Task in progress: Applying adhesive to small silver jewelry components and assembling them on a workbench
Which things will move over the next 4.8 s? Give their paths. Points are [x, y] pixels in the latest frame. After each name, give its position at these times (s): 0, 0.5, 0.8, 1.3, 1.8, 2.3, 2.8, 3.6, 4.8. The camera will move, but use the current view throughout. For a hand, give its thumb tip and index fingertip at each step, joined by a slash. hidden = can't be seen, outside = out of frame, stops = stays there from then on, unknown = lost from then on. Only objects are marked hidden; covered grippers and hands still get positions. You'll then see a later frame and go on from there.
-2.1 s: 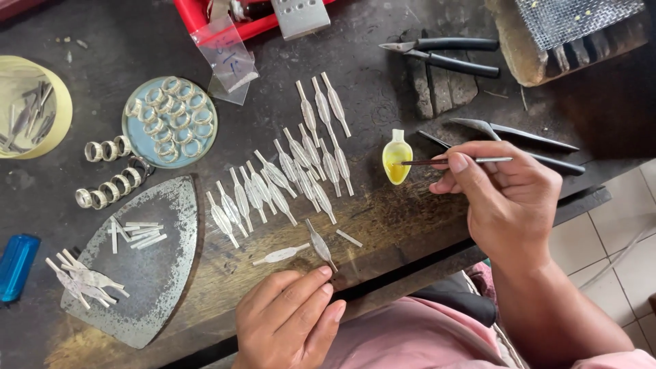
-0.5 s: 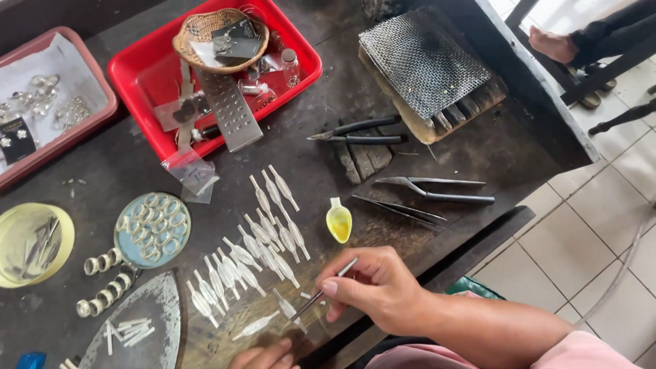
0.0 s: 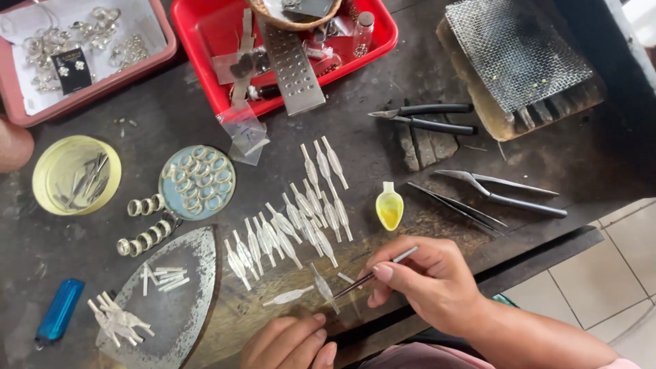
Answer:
thin paintbrush: [369, 276] [371, 265] [364, 264] [355, 271] [357, 269] [402, 245] [437, 210] [395, 263] [367, 279]
left hand: [332, 334]/[328, 337] [328, 344]/[321, 333] [316, 346]/[307, 336] [331, 357]/[320, 343] [331, 351]/[320, 337] [335, 354]/[325, 337] [340, 347]/[330, 332] [326, 346]/[315, 333] [327, 347]/[317, 338]
right hand: [378, 270]/[371, 272] [378, 263]/[371, 263] [369, 263]/[367, 256] [353, 271]/[352, 265] [353, 268]/[354, 263] [407, 243]/[403, 235] [437, 203]/[433, 202] [396, 259]/[392, 252] [365, 279]/[364, 270]

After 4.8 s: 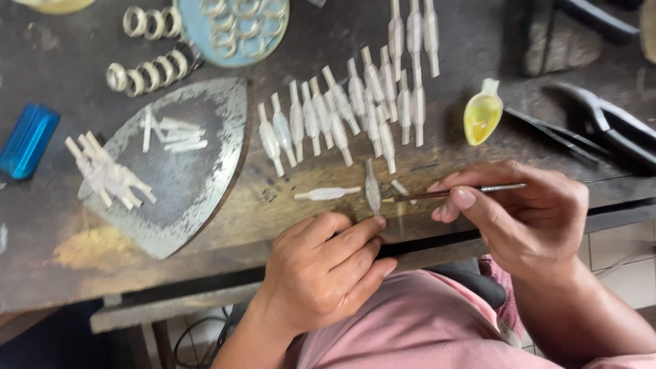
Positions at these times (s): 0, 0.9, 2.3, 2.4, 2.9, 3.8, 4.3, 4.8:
thin paintbrush: [455, 194] [563, 132] [441, 199] [447, 197] [563, 127] [508, 182] [440, 194] [440, 190]
right hand: [455, 193]/[451, 182] [573, 124]/[562, 124] [438, 197]/[435, 188] [447, 196]/[443, 185] [573, 117]/[561, 123] [514, 180]/[508, 170] [440, 194]/[436, 183] [439, 192]/[437, 181]

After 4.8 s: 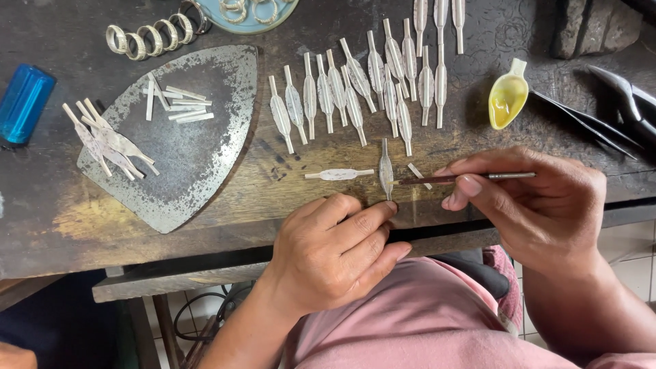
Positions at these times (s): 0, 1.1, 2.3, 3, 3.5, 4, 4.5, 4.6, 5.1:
thin paintbrush: [460, 178] [459, 178] [593, 116] [483, 174] [472, 170] [460, 165] [461, 169] [461, 167] [460, 177]
right hand: [460, 180]/[458, 169] [458, 176]/[459, 168] [603, 109]/[591, 108] [490, 176]/[479, 164] [476, 171]/[472, 159] [460, 165]/[459, 157] [460, 167]/[459, 161] [461, 166]/[459, 160] [459, 174]/[460, 166]

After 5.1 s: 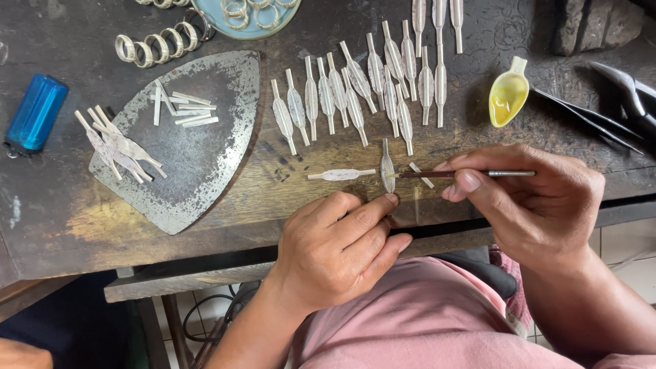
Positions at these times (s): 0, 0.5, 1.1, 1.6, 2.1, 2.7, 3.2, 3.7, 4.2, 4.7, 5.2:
thin paintbrush: [460, 174] [461, 176] [497, 180] [627, 138] outside [627, 134] outside [601, 247] [563, 261] [513, 212] [527, 215]
dark metal tweezers: [585, 119] [585, 119] [585, 119] [585, 119] [585, 119] [585, 119] [604, 227] [564, 263] [533, 280] [499, 221] [514, 231]
short narrow silver strip: [421, 175] [421, 175] [421, 175] [421, 175] [421, 175] [421, 175] [421, 175] [421, 175] [421, 175] [422, 175] [436, 170]
left hand: [409, 232]/[383, 230] [410, 243]/[390, 238] [402, 247]/[396, 239] [405, 221]/[399, 202] [407, 226]/[397, 206] [399, 234]/[390, 222] [399, 241]/[393, 227] [406, 236]/[402, 227] [416, 243]/[407, 231] [417, 235]/[400, 223] [418, 233]/[397, 222]
right hand: [460, 171]/[460, 163] [465, 171]/[461, 164] [522, 196]/[494, 169] [631, 149]/[616, 129] outside/[652, 67] [614, 136]/[601, 106] [596, 220]/[603, 210] [549, 243]/[557, 226] [510, 264]/[519, 245] [467, 204]/[470, 195] [481, 202]/[483, 198]

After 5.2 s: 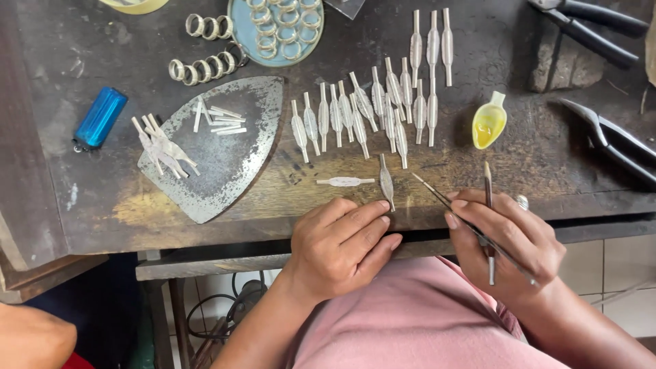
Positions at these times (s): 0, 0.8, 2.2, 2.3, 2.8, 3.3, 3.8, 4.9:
thin paintbrush: [490, 221] [504, 203] [468, 215] [465, 213] [463, 212] [466, 221] [467, 216] [469, 203]
dark metal tweezers: [481, 235] [503, 209] [466, 232] [464, 230] [462, 228] [471, 240] [471, 232] [473, 216]
short narrow silver strip: [423, 182] [429, 173] [393, 181] [392, 180] [392, 180] [391, 184] stops
left hand: [401, 230]/[385, 221] [358, 212]/[349, 211] [393, 214]/[382, 215] [393, 213]/[381, 214] [393, 212]/[383, 213] [395, 204]/[387, 198] [406, 236]/[387, 229] [404, 234]/[388, 229]
right hand: [455, 210]/[456, 206] [465, 191]/[471, 187] [431, 207]/[438, 201] [428, 207]/[435, 200] [427, 205]/[433, 198] [434, 216]/[435, 210] [431, 216]/[433, 210] [433, 203]/[434, 200]

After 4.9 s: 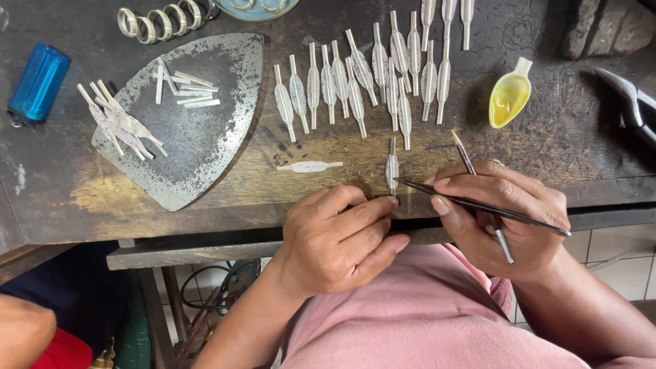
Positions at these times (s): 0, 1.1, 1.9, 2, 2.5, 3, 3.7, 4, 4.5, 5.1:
thin paintbrush: [482, 196] [479, 198] [491, 202] [494, 200] [499, 208] [515, 209] [517, 193] [518, 202] [499, 182] [486, 182]
dark metal tweezers: [482, 206] [477, 208] [484, 208] [484, 205] [492, 211] [506, 209] [511, 193] [511, 205] [499, 185] [484, 185]
leaf-shaped silver ring blank: [393, 170] [394, 171] [402, 174] [404, 176] [408, 195] [408, 199] [414, 184] [410, 185] [402, 173] [400, 172]
short narrow silver strip: [393, 171] [393, 172] [400, 175] [402, 177] [404, 188] [404, 191] [412, 182] [407, 183] [399, 171] [398, 169]
left hand: [406, 234]/[387, 225] [409, 234]/[389, 226] [420, 239]/[398, 230] [422, 242]/[399, 234] [413, 252]/[400, 244] [417, 233]/[404, 232] [415, 221]/[403, 217] [414, 223]/[402, 218] [416, 217]/[392, 215] [419, 213]/[396, 210]
right hand: [439, 194]/[441, 191] [436, 190]/[440, 186] [446, 197]/[448, 188] [448, 199]/[450, 188] [453, 205]/[456, 193] [460, 209]/[464, 194] [467, 197]/[462, 185] [461, 207]/[468, 190] [448, 182]/[455, 171] [440, 178]/[443, 171]

